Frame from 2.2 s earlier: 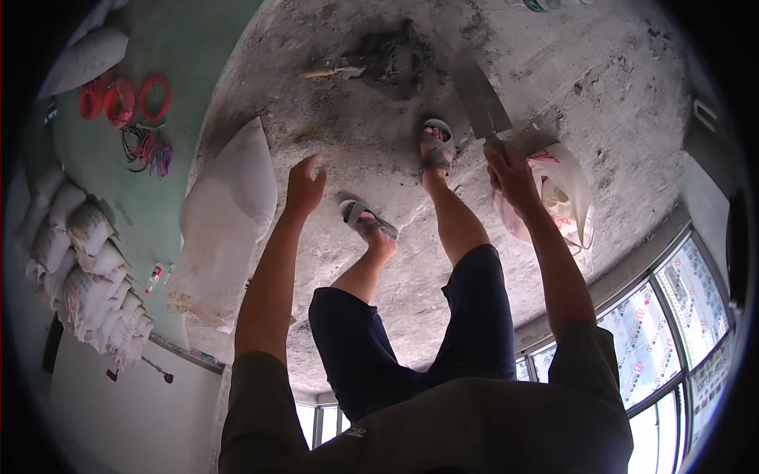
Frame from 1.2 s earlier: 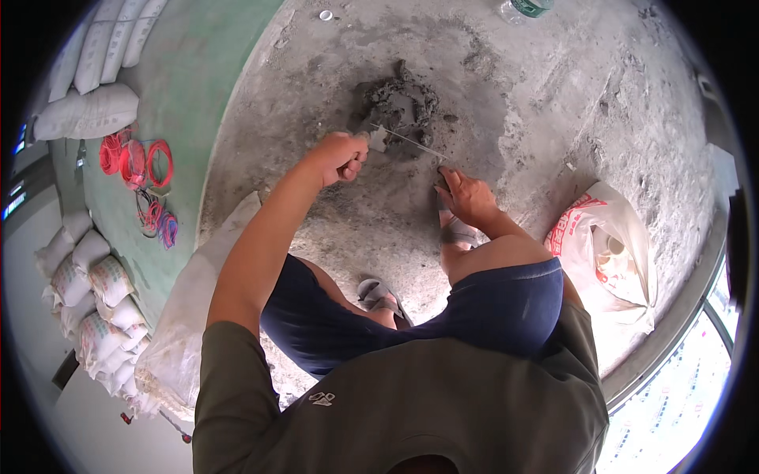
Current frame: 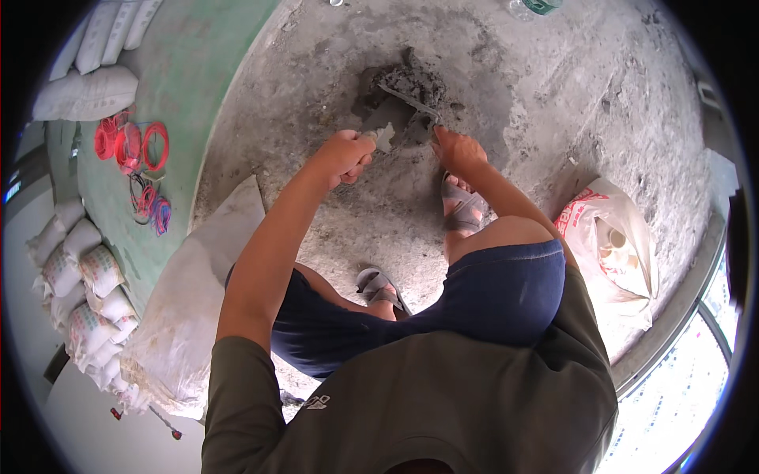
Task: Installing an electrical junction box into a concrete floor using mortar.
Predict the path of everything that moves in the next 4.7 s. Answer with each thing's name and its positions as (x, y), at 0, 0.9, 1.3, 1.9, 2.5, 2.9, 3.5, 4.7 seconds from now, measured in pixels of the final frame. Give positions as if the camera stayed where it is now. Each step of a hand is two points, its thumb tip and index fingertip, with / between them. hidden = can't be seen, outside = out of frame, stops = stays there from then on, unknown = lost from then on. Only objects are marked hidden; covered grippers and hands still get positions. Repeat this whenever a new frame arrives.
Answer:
wide trowel with wooden handle: (381, 133) (361, 124) (357, 128) (357, 129) (361, 133) (351, 130) (346, 134) (341, 129)
narrow trowel with wooden handle: (421, 109) (461, 121) (494, 125) (439, 115) (447, 105) (456, 81) (430, 87) (427, 95)
lump of dark gray mortar: (409, 90) (399, 95) (399, 95) (399, 95) (402, 95) (398, 97) (393, 101) (382, 101)
left hand: (373, 144)/(365, 148) (327, 134)/(348, 145) (330, 143)/(349, 151) (331, 145)/(348, 154) (334, 147)/(350, 157) (326, 145)/(344, 154) (321, 149)/(339, 157) (317, 146)/(335, 153)
right hand: (433, 146)/(439, 133) (475, 145)/(474, 156) (512, 146)/(512, 161) (453, 132)/(461, 140) (458, 117)/(470, 121) (470, 122)/(474, 105) (450, 120)/(453, 101) (449, 138)/(449, 120)

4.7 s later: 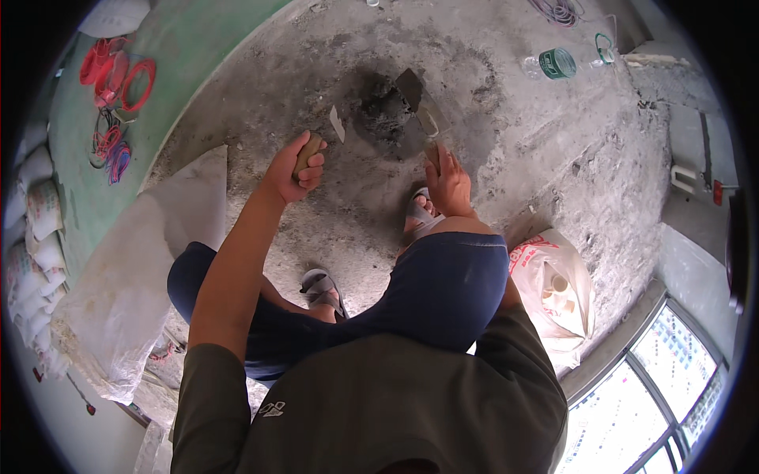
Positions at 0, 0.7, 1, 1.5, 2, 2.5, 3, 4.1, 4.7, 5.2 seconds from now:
wide trowel with wooden handle: (333, 123) (333, 123) (335, 120) (337, 122) (333, 125) (325, 122) (377, 118) outside (240, 459) (221, 443)
narrow trowel with wooden handle: (425, 116) (423, 103) (427, 130) (455, 168) (410, 126) (415, 123) (474, 123) outside (200, 408) (199, 387)
lump of dark gray mortar: (385, 109) (386, 110) (383, 106) (388, 106) (388, 105) (392, 91) (405, 52) outside (198, 441) (207, 421)
left hand: (306, 133)/(322, 145) (306, 132)/(321, 145) (308, 131)/(325, 144) (310, 128)/(328, 145) (308, 134)/(325, 151) (314, 135)/(321, 149) (368, 142)/(383, 154) outside (247, 465)/(246, 461) (228, 443)/(227, 441)
right hand: (431, 161)/(436, 145) (444, 124)/(432, 135) (451, 147)/(435, 157) (467, 187)/(467, 199) (417, 139)/(415, 149) (426, 147)/(424, 155) (509, 160)/(499, 160) outside (198, 408)/(201, 406) (202, 388)/(199, 381)

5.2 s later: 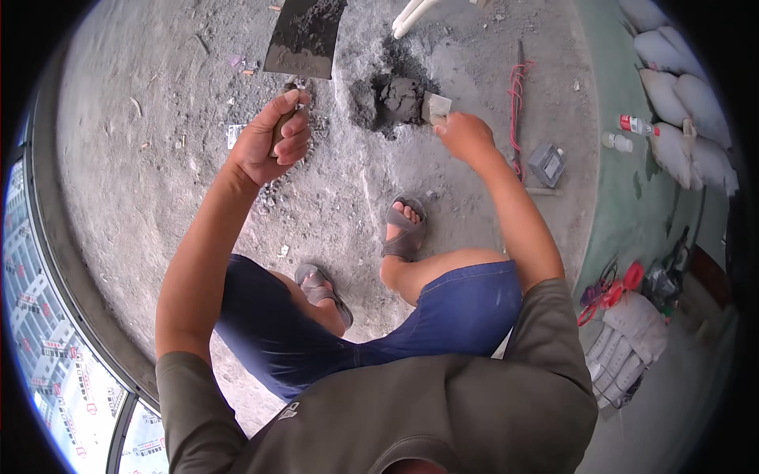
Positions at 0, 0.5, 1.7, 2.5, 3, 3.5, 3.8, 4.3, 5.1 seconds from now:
wide trowel with wooden handle: (299, 62) (346, 39) (387, 113) (411, 128) (388, 112) (383, 127) (393, 144) (391, 133) (384, 127)
narrow trowel with wooden handle: (435, 108) (454, 102) (420, 130) (424, 130) (451, 127) (424, 113) (411, 112) (440, 143) (439, 137)
lump of dark gray mortar: (403, 98) (404, 114) stops
left hand: (290, 95)/(303, 103) (332, 74)/(345, 87) (374, 122)/(378, 139) (390, 137)/(367, 138) (368, 126)/(348, 131) (360, 140)/(368, 159) (367, 147)/(367, 168) (368, 136)/(369, 154) (372, 146)/(357, 142)
right hand: (438, 128)/(449, 131) (468, 140)/(477, 136) (422, 178)/(431, 157) (436, 161)/(436, 166) (468, 154)/(457, 154) (454, 136)/(437, 139) (451, 131)/(434, 143) (479, 166)/(464, 177) (444, 186)/(451, 165)

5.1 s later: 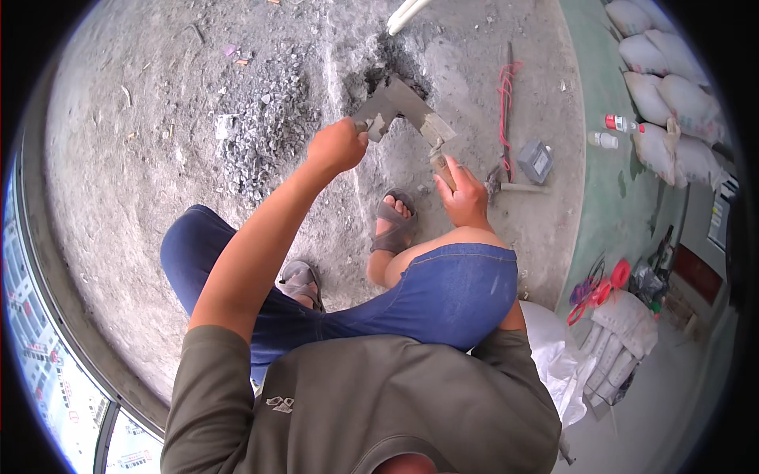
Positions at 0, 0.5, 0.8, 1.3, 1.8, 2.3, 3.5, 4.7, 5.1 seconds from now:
wide trowel with wooden handle: (377, 118) (375, 125) (360, 123) (276, 105) (279, 100) (276, 102) (273, 106) stops
narrow trowel with wooden handle: (433, 128) (411, 125) (434, 111) (403, 119) (408, 126) (408, 128) (451, 103) (400, 65) (406, 62)
lump of dark gray mortar: (396, 81) (396, 81) (396, 81) (391, 92) (388, 94) (387, 95) (394, 98) stops
left hand: (365, 136)/(350, 134) (365, 138)/(352, 137) (343, 131)/(328, 132) (250, 114)/(244, 127) (253, 113)/(246, 123) (249, 114)/(244, 123) (244, 120)/(240, 128) stops
right hand: (438, 177)/(445, 156) (418, 166)/(424, 145) (440, 143)/(444, 137) (424, 129)/(419, 125) (433, 127)/(423, 126) (421, 135)/(421, 127) (485, 120)/(475, 110) (430, 56)/(426, 54) (438, 59)/(434, 56)

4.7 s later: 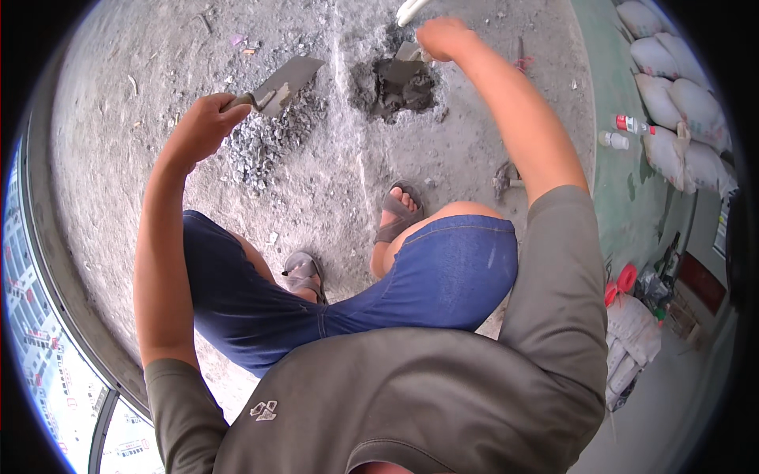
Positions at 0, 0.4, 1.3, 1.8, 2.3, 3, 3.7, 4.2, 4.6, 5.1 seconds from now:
wide trowel with wooden handle: (277, 92) (275, 94) (280, 93) (275, 94) (282, 94) (269, 95) (283, 90) (323, 74) (366, 90) (397, 102)
narrow trowel with wooden handle: (409, 56) (413, 53) (424, 62) (457, 92) (433, 93) (413, 99) (427, 116) (432, 125) (470, 127) (457, 121)
left hand: (248, 107)/(240, 122) (244, 109)/(238, 119) (250, 105)/(244, 119) (245, 107)/(239, 122) (250, 107)/(245, 119) (241, 109)/(234, 124) (252, 102)/(247, 116) (285, 75)/(289, 94) (332, 80)/(343, 101) (369, 109)/(382, 123)
right hand: (440, 48)/(435, 46) (447, 51)/(443, 48) (461, 59)/(457, 53) (470, 97)/(476, 100) (448, 97)/(448, 106) (430, 108)/(427, 121) (452, 122)/(447, 131) (474, 143)/(456, 144) (484, 152)/(468, 155) (436, 147)/(449, 137)

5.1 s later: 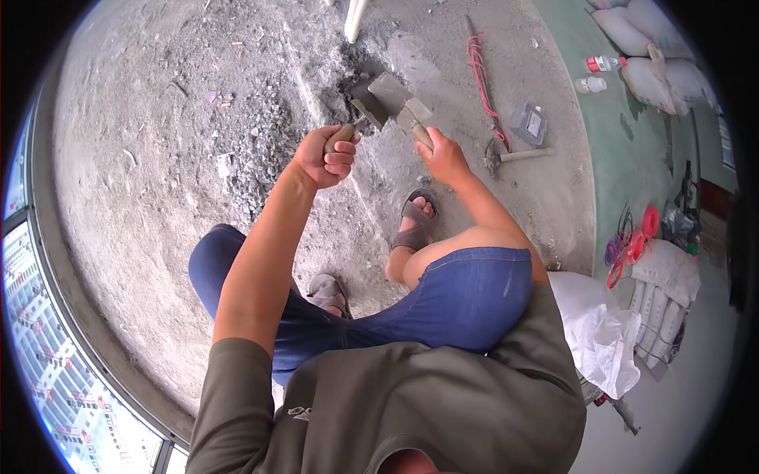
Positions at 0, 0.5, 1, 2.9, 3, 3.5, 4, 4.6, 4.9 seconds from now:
wide trowel with wooden handle: (365, 114) (361, 116) (369, 140) (376, 182) stops
narrow trowel with wooden handle: (409, 113) (416, 129) (431, 150) (440, 142) stops
gray electrical junction box: (529, 123) (529, 123) (529, 123) (375, 89) (373, 90) (368, 91) (369, 95) (367, 100) (371, 101)
left hand: (341, 128)/(355, 137) (348, 135)/(354, 150) (368, 170)/(352, 166) (329, 194)/(326, 179) (327, 196)/(324, 180) (339, 171)/(335, 163) (356, 113)/(342, 114) (357, 120)/(345, 120) (367, 125)/(353, 121)
right hand: (415, 145)/(425, 131) (431, 147)/(435, 155) (452, 174)/(441, 187) (369, 113)/(394, 71) (367, 113)/(393, 71) (356, 114)/(390, 78) (389, 104)/(376, 73) (389, 112)/(370, 78) (396, 114)/(372, 82)

